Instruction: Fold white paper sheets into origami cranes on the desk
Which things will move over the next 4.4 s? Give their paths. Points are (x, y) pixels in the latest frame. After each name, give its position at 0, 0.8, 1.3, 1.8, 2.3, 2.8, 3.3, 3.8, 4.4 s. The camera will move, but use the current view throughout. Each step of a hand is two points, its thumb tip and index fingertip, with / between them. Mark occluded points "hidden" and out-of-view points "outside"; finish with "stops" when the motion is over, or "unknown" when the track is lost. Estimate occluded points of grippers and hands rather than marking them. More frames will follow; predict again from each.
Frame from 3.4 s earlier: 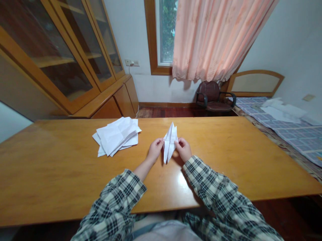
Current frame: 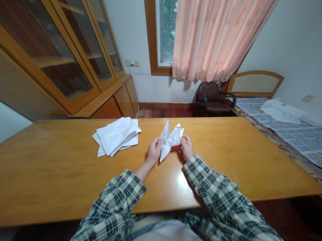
creased white paper sheet: (170, 140) (168, 140) (170, 141) (170, 142) (167, 139) (159, 133) (160, 134) (167, 140) (169, 141)
left hand: (162, 139)/(163, 144) (160, 139)/(161, 143) (163, 141)/(162, 140) (166, 142)/(162, 142) (156, 137)/(156, 140) (146, 132)/(147, 136) (144, 132)/(144, 134) (151, 135)/(151, 136) (154, 134)/(152, 135)
right hand: (179, 138)/(180, 137) (175, 144)/(175, 143) (174, 144)/(177, 135) (175, 143)/(177, 139) (174, 146)/(171, 143) (178, 145)/(172, 144) (183, 139)/(178, 140) (179, 137)/(177, 138) (183, 134)/(181, 139)

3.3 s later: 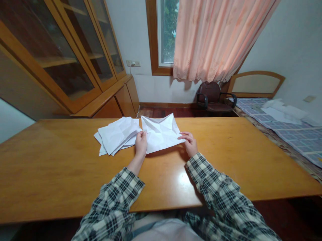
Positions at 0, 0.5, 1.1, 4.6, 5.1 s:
creased white paper sheet: (161, 134) (168, 140) (169, 141) (123, 135) (123, 135)
left hand: (145, 131)/(145, 133) (152, 134)/(151, 136) (155, 134)/(152, 135) unknown

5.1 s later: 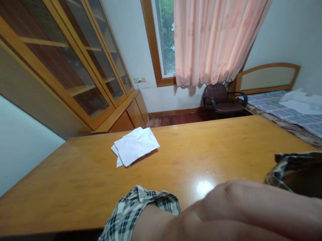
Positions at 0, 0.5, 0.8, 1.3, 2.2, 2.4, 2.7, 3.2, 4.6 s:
creased white paper sheet: (138, 146) (138, 146) (138, 146) (138, 146) (138, 146) (138, 146) (138, 146) (136, 146) (180, 148)

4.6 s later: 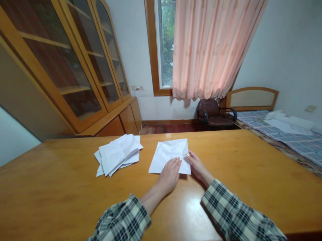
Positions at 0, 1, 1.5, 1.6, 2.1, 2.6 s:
left hand: (177, 172)/(183, 161) (164, 153)/(164, 152) (163, 153)/(163, 153) (163, 153)/(163, 153) (161, 154)/(159, 155) (160, 153)/(161, 153)
right hand: (185, 155)/(183, 151) (191, 153)/(189, 151) (191, 153)/(192, 155) (191, 153)/(192, 155) (191, 154)/(190, 153) (193, 155)/(191, 152)

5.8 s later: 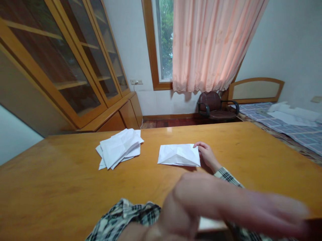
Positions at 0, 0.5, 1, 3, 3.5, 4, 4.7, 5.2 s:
right hand: (197, 149)/(194, 147) (197, 149)/(195, 148) (197, 149)/(194, 148) (197, 150)/(193, 151) (197, 151)/(193, 150) (197, 151)/(192, 151) (196, 149)/(192, 151) (191, 152)/(189, 151)

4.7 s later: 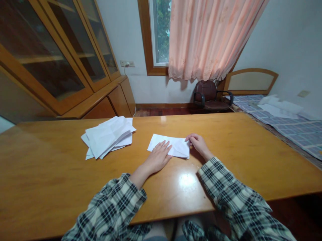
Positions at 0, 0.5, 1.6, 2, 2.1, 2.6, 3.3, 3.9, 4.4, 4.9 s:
creased white paper sheet: (169, 146) (170, 148) (171, 150) (171, 150) (170, 149) (168, 146) (169, 146) (169, 149) (172, 162) (173, 163)
left hand: (171, 156)/(173, 146) (172, 159)/(173, 150) (171, 155)/(169, 150) (171, 156)/(172, 145) (171, 155)/(170, 144) (166, 150)/(168, 142) (167, 150)/(168, 142) (166, 151)/(172, 147) (170, 162)/(176, 166) (177, 167)/(180, 172)
right hand: (190, 139)/(186, 141) (184, 141)/(183, 141) (183, 141)/(181, 142) (183, 141)/(181, 140) (184, 141)/(181, 136) (190, 143)/(183, 142) (185, 145)/(182, 144) (189, 142)/(182, 137) (182, 143)/(180, 140) (182, 143)/(183, 141)

